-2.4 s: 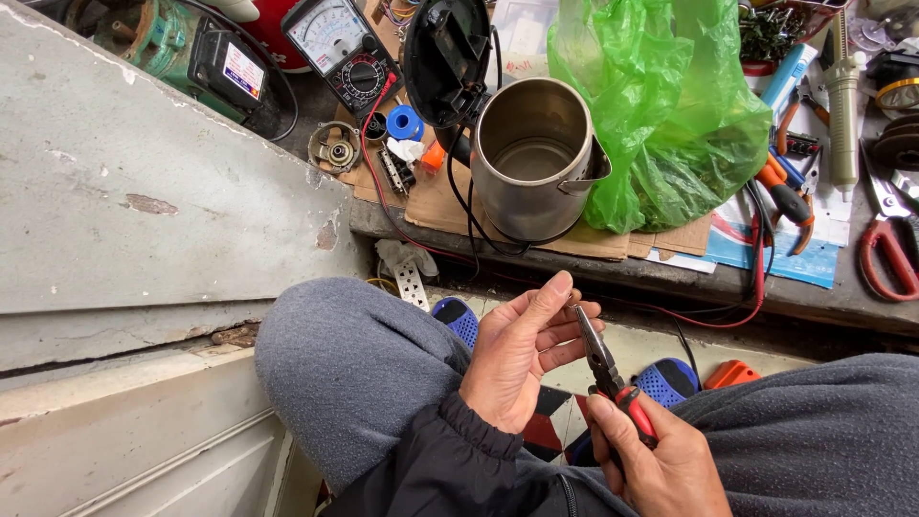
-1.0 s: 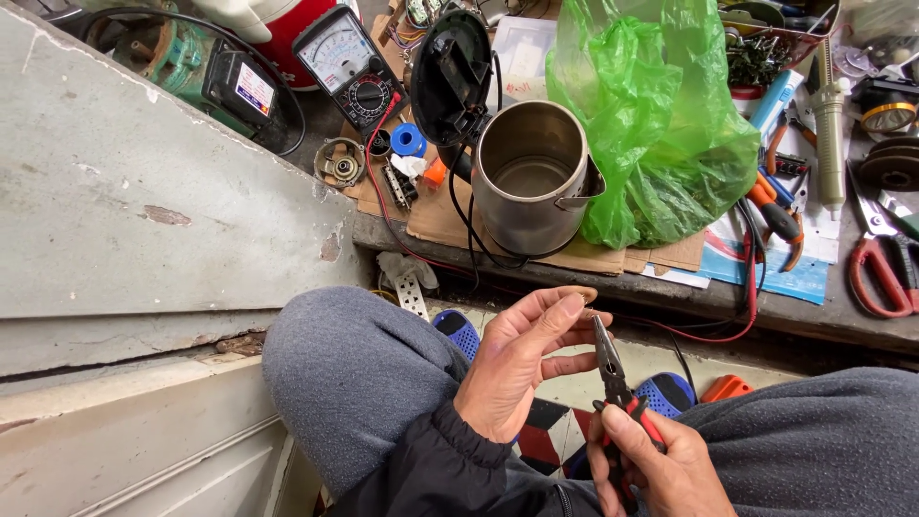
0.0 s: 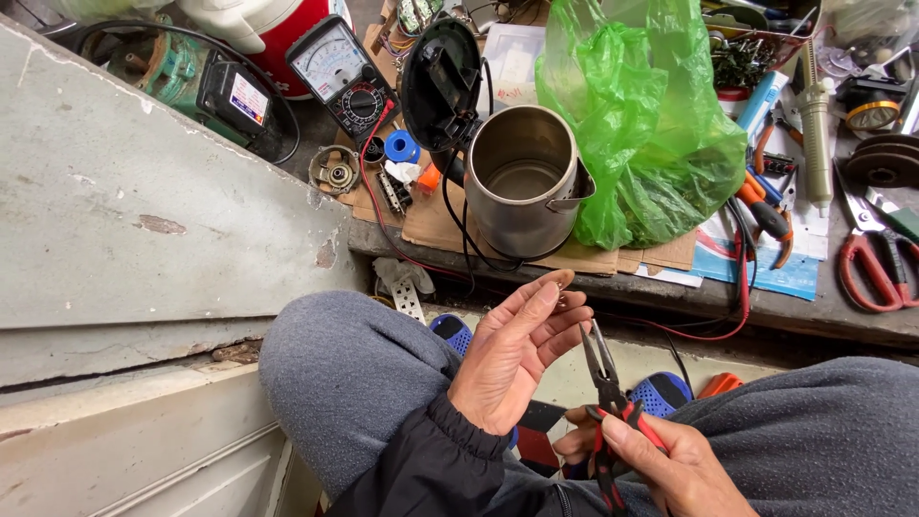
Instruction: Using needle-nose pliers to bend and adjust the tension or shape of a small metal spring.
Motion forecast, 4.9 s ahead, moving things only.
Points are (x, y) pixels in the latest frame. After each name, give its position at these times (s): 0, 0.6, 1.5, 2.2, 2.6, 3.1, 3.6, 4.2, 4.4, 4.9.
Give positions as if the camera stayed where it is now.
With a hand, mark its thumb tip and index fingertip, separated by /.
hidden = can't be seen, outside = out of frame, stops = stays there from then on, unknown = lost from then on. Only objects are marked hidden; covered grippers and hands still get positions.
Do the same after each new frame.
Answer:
red and black needle-nose pliers: (613, 402) (630, 378) (598, 375) (586, 381) (592, 380) (596, 385) (597, 384) (585, 382) stops
small metal spring: (561, 303) (574, 292) (593, 304) (590, 302) (588, 304) (590, 311) (593, 311) (589, 307) (580, 307) (581, 311)
left hand: (547, 294)/(568, 275) (556, 295)/(573, 279) (574, 307)/(579, 283) (571, 304)/(580, 281) (573, 306)/(580, 282) (573, 310)/(577, 291) (575, 309)/(582, 295) (569, 308)/(588, 308) (563, 306)/(584, 310) (564, 303)/(596, 328)
right hand: (611, 426)/(571, 426) (630, 405)/(605, 426) (595, 391)/(560, 402) (587, 400)/(554, 431) (584, 402)/(554, 410) (577, 405)/(564, 431) (579, 402)/(563, 429) (575, 404)/(549, 415) (578, 404)/(542, 418) (585, 407)/(546, 423)

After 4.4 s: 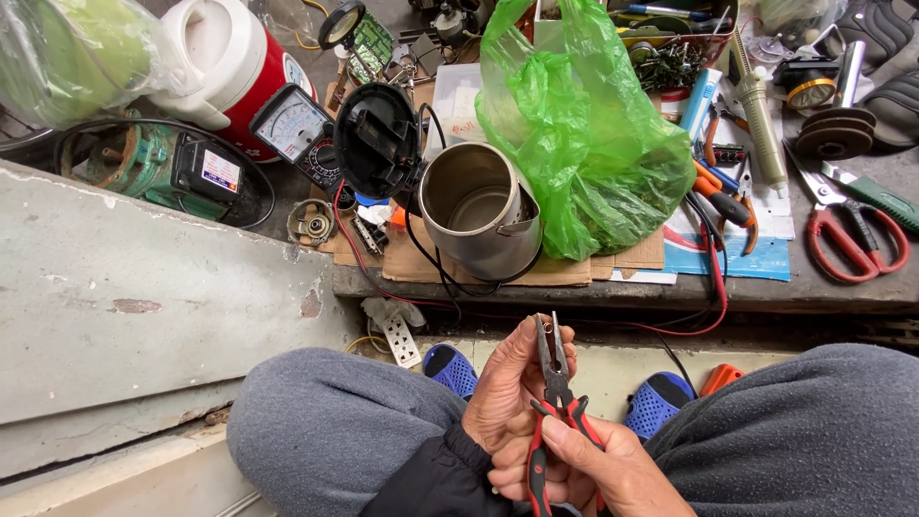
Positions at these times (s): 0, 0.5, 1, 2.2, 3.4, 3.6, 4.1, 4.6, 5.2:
red and black needle-nose pliers: (559, 399) (562, 402) (564, 403) (566, 410) (567, 426) (573, 428) (573, 427) (568, 422) (556, 422)
small metal spring: (547, 326) (545, 331) (549, 334) (553, 341) (541, 349) (544, 352) (544, 353) (548, 347) (540, 345)
left hand: (529, 328)/(551, 328) (528, 326)/(563, 345) (532, 330)/(559, 340) (536, 334)/(559, 345) (525, 336)/(546, 351) (534, 341)/(546, 357) (535, 340)/(545, 361) (530, 340)/(548, 353) (524, 340)/(566, 357)
right hand: (555, 423)/(525, 442) (565, 425)/(531, 445) (567, 411)/(538, 452) (544, 442)/(537, 455) (567, 449)/(526, 461) (575, 450)/(532, 466) (569, 450)/(534, 466) (558, 439)/(547, 472) (547, 437)/(534, 468)

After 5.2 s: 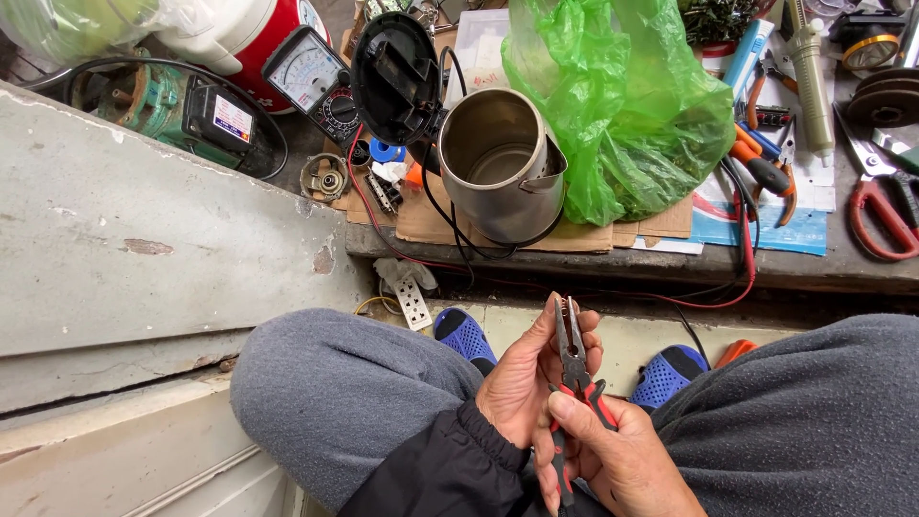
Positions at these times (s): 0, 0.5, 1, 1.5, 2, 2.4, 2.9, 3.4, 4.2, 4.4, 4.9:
red and black needle-nose pliers: (576, 386) (586, 395) (570, 375) (574, 367) (576, 366) (575, 365) (575, 368) (578, 370) (605, 382) stops
left hand: (548, 301)/(591, 321) (535, 291)/(552, 300) (537, 290)/(559, 300) (542, 291)/(573, 312) (548, 299)/(574, 296) (548, 299)/(576, 300) (546, 302)/(574, 302) (552, 304)/(578, 306) (533, 298)/(556, 288) (535, 300)/(553, 296) (535, 304)/(546, 301)
right hand: (566, 400)/(550, 430) (579, 412)/(557, 439) (567, 388)/(560, 428) (572, 372)/(564, 427) (575, 375)/(544, 406) (570, 376)/(548, 415) (572, 376)/(552, 412) (569, 379)/(553, 426) (595, 393)/(569, 412) (589, 397)/(586, 437) (593, 398)/(597, 438)

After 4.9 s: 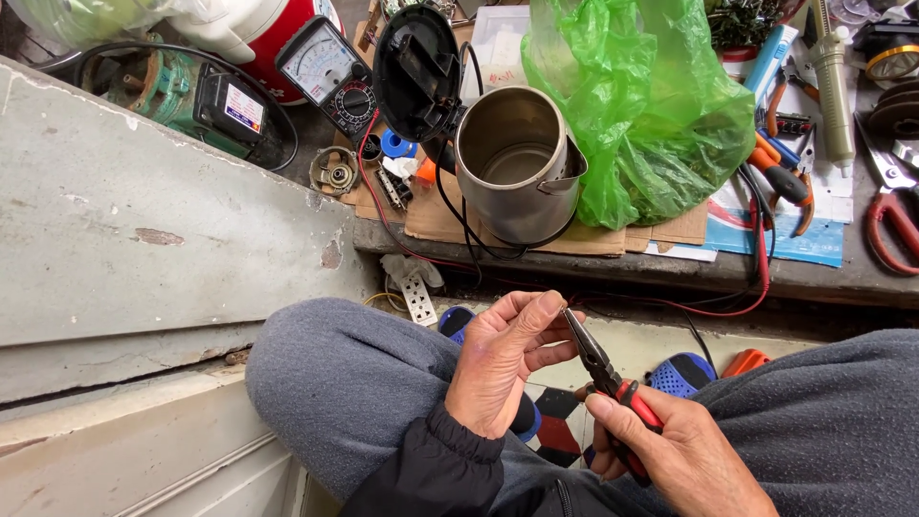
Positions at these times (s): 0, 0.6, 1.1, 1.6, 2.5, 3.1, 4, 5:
red and black needle-nose pliers: (612, 385) (616, 381) (605, 378) (605, 381) (603, 370) (600, 379) (607, 376) (592, 369)
small metal spring: (564, 309) (568, 302) (554, 306) (554, 309) (552, 305) (546, 313) (544, 309) (541, 308)
left hand: (545, 307)/(555, 305) (518, 290)/(565, 291) (537, 297)/(556, 287) (534, 298)/(546, 287) (537, 301)/(539, 297) (529, 295)/(536, 295) (523, 291)/(531, 299) (526, 296)/(521, 302)
right hand: (599, 404)/(601, 444) (600, 398)/(612, 440) (591, 402)/(592, 413) (595, 407)/(601, 400) (593, 399)/(597, 368) (588, 407)/(594, 376) (593, 395)/(590, 403) (585, 397)/(594, 357)

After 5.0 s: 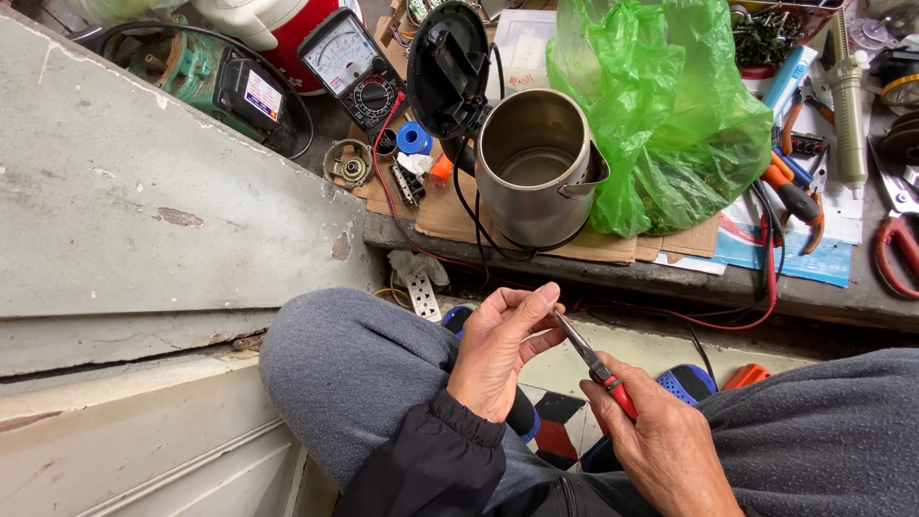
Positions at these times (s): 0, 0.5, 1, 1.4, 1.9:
small metal spring: (554, 310) (565, 309) (560, 313) (568, 307) (576, 308)
left hand: (543, 297)/(536, 302) (550, 301)/(563, 300) (541, 294)/(553, 298) (554, 295)/(564, 296) (567, 308)/(576, 289)
right hand: (593, 401)/(603, 362) (589, 399)/(587, 384) (589, 403)/(586, 391) (588, 397)/(576, 398) (588, 391)/(580, 410)

